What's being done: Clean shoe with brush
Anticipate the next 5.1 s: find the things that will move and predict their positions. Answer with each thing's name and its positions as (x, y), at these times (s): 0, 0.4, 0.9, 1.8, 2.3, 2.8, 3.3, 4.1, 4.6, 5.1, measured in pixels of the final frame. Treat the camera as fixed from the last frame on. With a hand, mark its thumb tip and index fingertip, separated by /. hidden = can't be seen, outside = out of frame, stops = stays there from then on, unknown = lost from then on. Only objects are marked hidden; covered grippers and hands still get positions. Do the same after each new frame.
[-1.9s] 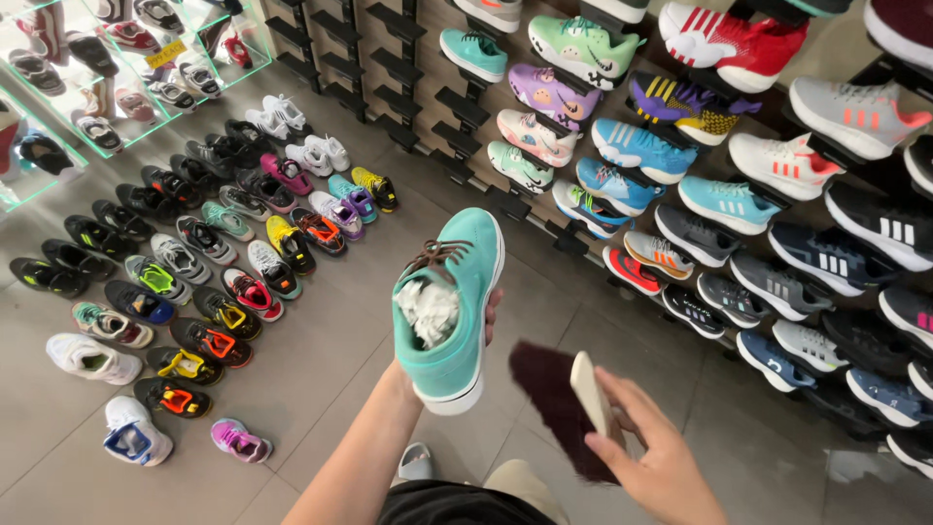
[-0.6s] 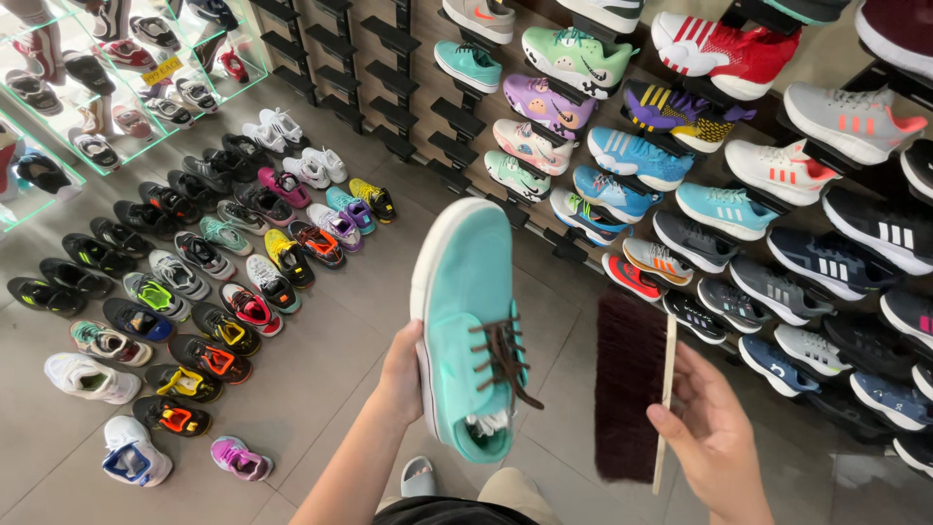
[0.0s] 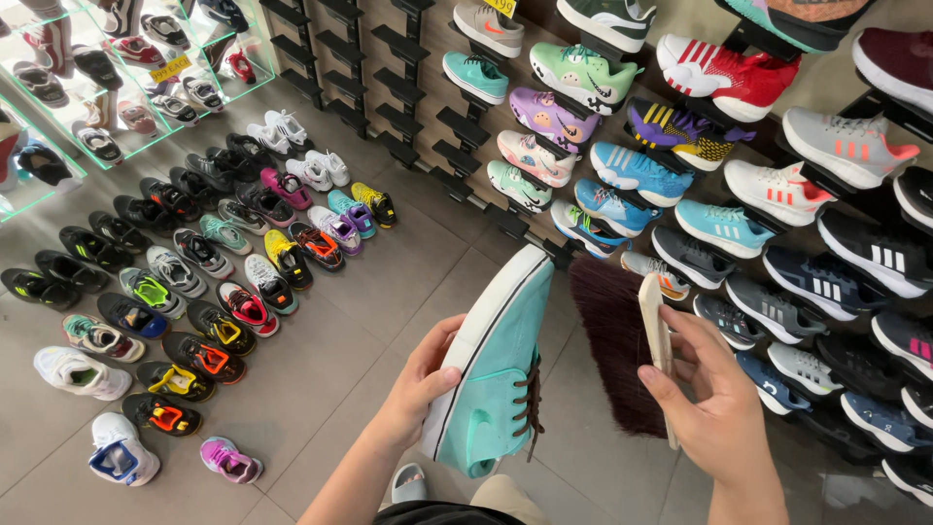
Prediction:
turquoise sneaker with brown laces: (493, 365) (492, 368) (489, 362) (493, 361) (493, 363) (500, 369) (502, 379) (513, 375) (557, 400) (587, 430)
cream brush with maroon bristles: (633, 350) (618, 350) (597, 346) (622, 333) (590, 358) (586, 373) (626, 331) (638, 391) (743, 396) (754, 428)
left hand: (460, 380)/(482, 331) (462, 384)/(485, 332) (456, 379)/(479, 328) (462, 379)/(481, 328) (468, 379)/(483, 328) (475, 384)/(495, 332) (472, 378)/(501, 341) (473, 346)/(524, 358) (534, 353)/(590, 385) (576, 381)/(630, 407)
right hand: (649, 380)/(665, 319) (635, 381)/(648, 320) (615, 397)/(620, 339) (641, 397)/(651, 353) (645, 416)/(625, 382) (655, 426)/(629, 393) (668, 398)/(659, 346) (689, 439)/(664, 392) (755, 437)/(765, 383) (770, 472)/(777, 414)

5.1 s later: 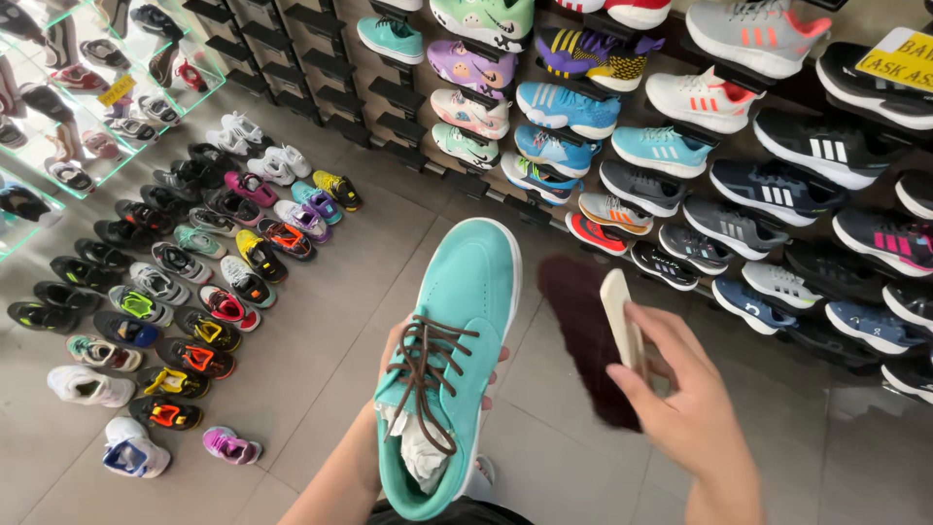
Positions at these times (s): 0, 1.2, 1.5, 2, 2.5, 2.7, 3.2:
turquoise sneaker with brown laces: (449, 367) (435, 354) (421, 351) (460, 362) (457, 365) (447, 354) (450, 357)
cream brush with maroon bristles: (601, 341) (517, 494) (571, 448) (541, 414) (555, 408) (527, 419) (544, 418)
left hand: (429, 322)/(500, 341) (417, 333)/(471, 350) (371, 365)/(457, 366) (427, 370)/(425, 381) (487, 398)/(430, 346) (484, 387)/(451, 349) (471, 367)/(483, 371)
right hand: (615, 381)/(621, 324) (580, 516)/(540, 490) (584, 448)/(570, 407) (557, 459)/(572, 399) (571, 440)/(598, 374) (545, 455)/(563, 388) (569, 428)/(584, 378)

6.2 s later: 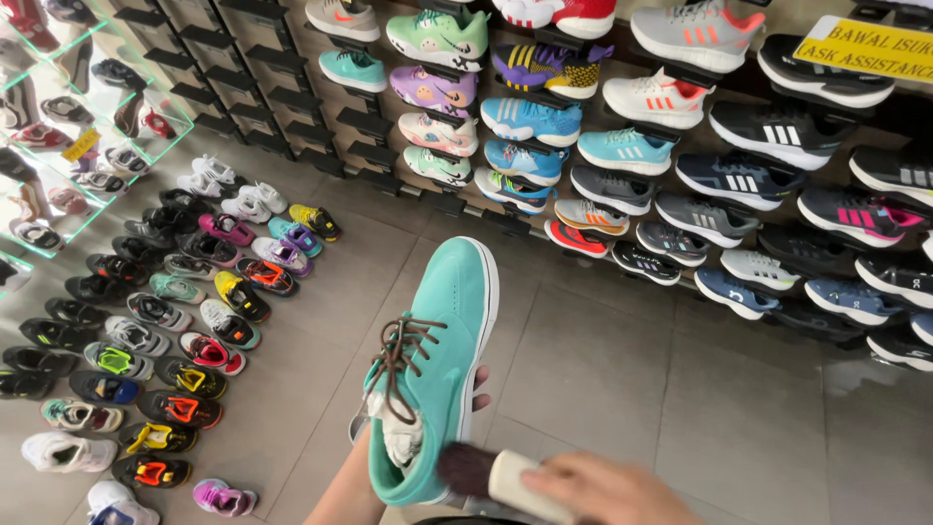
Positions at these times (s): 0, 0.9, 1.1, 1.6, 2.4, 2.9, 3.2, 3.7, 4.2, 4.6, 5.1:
turquoise sneaker with brown laces: (433, 369) (471, 416) (501, 425) (456, 393) (397, 326) (312, 305) (335, 306) (330, 311) (389, 289) (478, 313) (430, 305)
cream brush with maroon bristles: (503, 480) (642, 391) (609, 350) (631, 407) (502, 406) (522, 386) (434, 385) (534, 416) (471, 391) (503, 429) (494, 415)
left hand: (418, 357)/(470, 364) (429, 386)/(497, 404) (449, 396)/(514, 411) (415, 390)/(468, 382) (405, 363)/(354, 310) (350, 349)/(290, 314) (373, 357)/(323, 321) (362, 360)/(298, 316) (403, 357)/(322, 270) (393, 366)/(377, 287) (399, 359)/(413, 353)
right hand: outside/(528, 481) (657, 426)/(669, 361) (628, 381)/(643, 317) (640, 417)/(633, 358) (515, 435)/(504, 377) (521, 395)/(535, 350) (449, 427)/(480, 371) (545, 417)/(533, 351) (478, 409)/(471, 355) (512, 427)/(505, 385) (505, 415)/(483, 389)

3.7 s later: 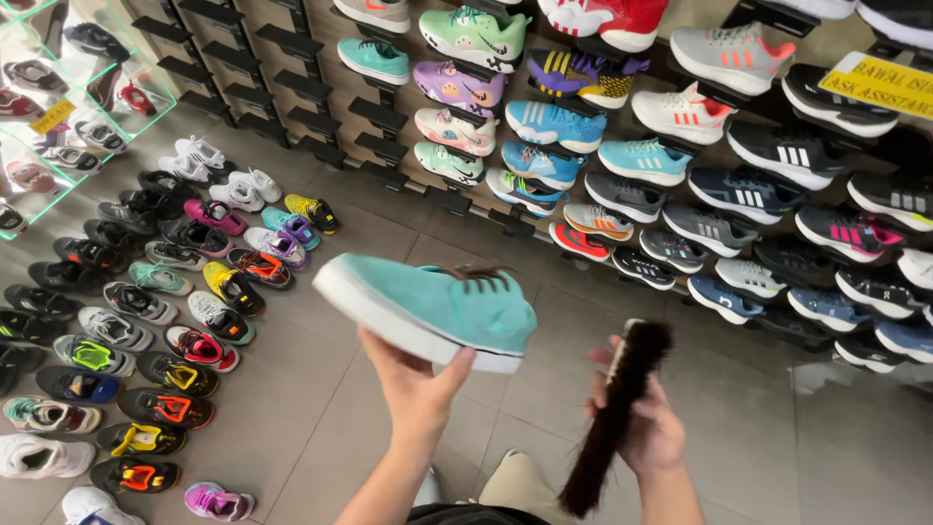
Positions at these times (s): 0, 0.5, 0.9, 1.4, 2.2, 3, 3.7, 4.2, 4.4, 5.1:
turquoise sneaker with brown laces: (429, 311) (491, 290) (554, 314) (513, 306) (478, 379) (463, 382) (428, 330) (469, 323) (484, 337) (524, 309)
cream brush with maroon bristles: (615, 416) (561, 391) (560, 427) (540, 413) (565, 347) (592, 399) (578, 342) (520, 381) (603, 351) (688, 275)
left hand: (469, 360)/(389, 315) (531, 359)/(435, 269) (506, 367)/(473, 287) (491, 360)/(489, 353) (445, 433)/(458, 408) (422, 409)/(467, 410) (431, 390)/(418, 363) (457, 393)/(445, 366) (458, 397)/(450, 387) (482, 368)/(490, 334)
right hand: (633, 417)/(606, 352) (570, 409)/(558, 356) (570, 425)/(559, 384) (551, 413)/(526, 388) (572, 336)/(600, 298) (609, 400)/(583, 388) (594, 356)/(612, 318) (518, 424)/(564, 373) (593, 387)/(642, 334) (697, 324)/(719, 265)

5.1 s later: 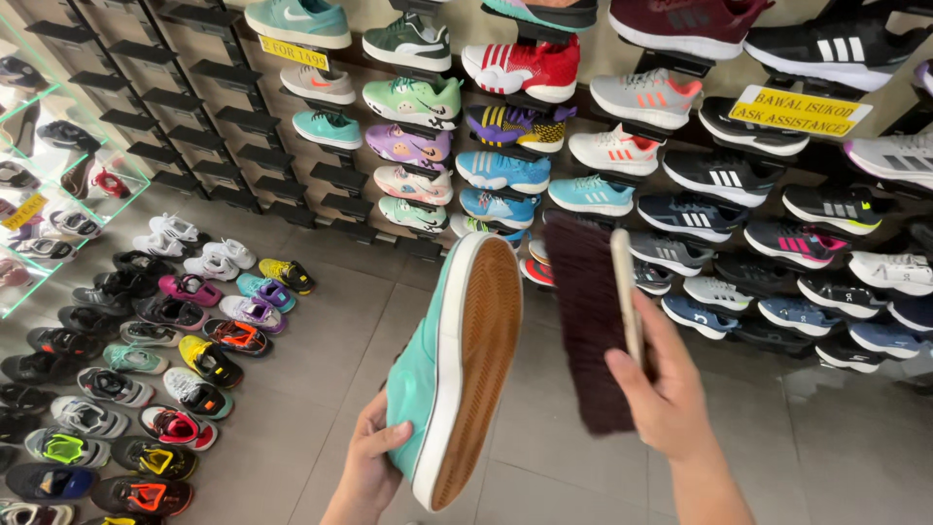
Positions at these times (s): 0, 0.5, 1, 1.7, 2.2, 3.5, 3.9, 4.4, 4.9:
turquoise sneaker with brown laces: (455, 370) (445, 373) (472, 350) (521, 364) (525, 399) (530, 364) (542, 370) (538, 360) (550, 359)
cream brush with maroon bristles: (598, 324) (561, 387) (564, 481) (666, 338) (651, 341) (627, 366) (708, 314) (677, 335) (652, 357)
left hand: (412, 437)/(426, 399) (404, 425)/(423, 396) (421, 384)/(456, 380) (483, 385)/(503, 395) (496, 413)/(503, 411) (467, 384)/(502, 388) (479, 387)/(514, 393) (481, 372)/(520, 378) (494, 367)/(534, 374)
right hand: (611, 371)/(625, 311) (601, 430)/(578, 382) (611, 499)/(618, 486) (669, 362)/(661, 305) (661, 364)/(662, 306) (672, 456)/(641, 400) (728, 365)/(705, 300) (734, 402)/(686, 342) (714, 418)/(668, 362)

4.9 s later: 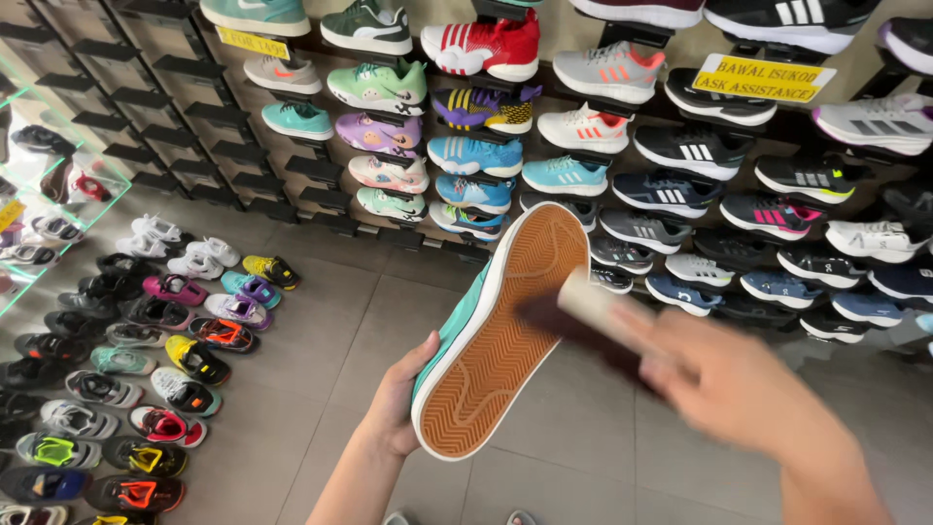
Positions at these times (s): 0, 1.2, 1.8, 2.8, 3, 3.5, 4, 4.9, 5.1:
turquoise sneaker with brown laces: (499, 331) (512, 345) (509, 368) (486, 328) (477, 327) (481, 338) (466, 339) (378, 309) (306, 312)
cream brush with maroon bristles: (595, 324) (610, 282) (550, 391) (531, 375) (530, 436) (513, 368) (502, 361) (431, 428) (482, 352)
left hand: (441, 340)/(485, 346) (461, 352)/(496, 362) (453, 374)/(483, 380) (431, 348)/(471, 352) (430, 353)/(455, 353) (452, 392)/(411, 403) (441, 399)/(400, 407) (313, 363)/(388, 351) (288, 358)/(326, 326)
right hand: (653, 381)/(610, 329) (646, 367)/(642, 325) (610, 453)/(613, 419) (572, 440)/(587, 429) (556, 461)/(590, 467) (556, 442)/(538, 386) (550, 438)/(532, 383) (431, 447)/(460, 377) (483, 395)/(505, 347)

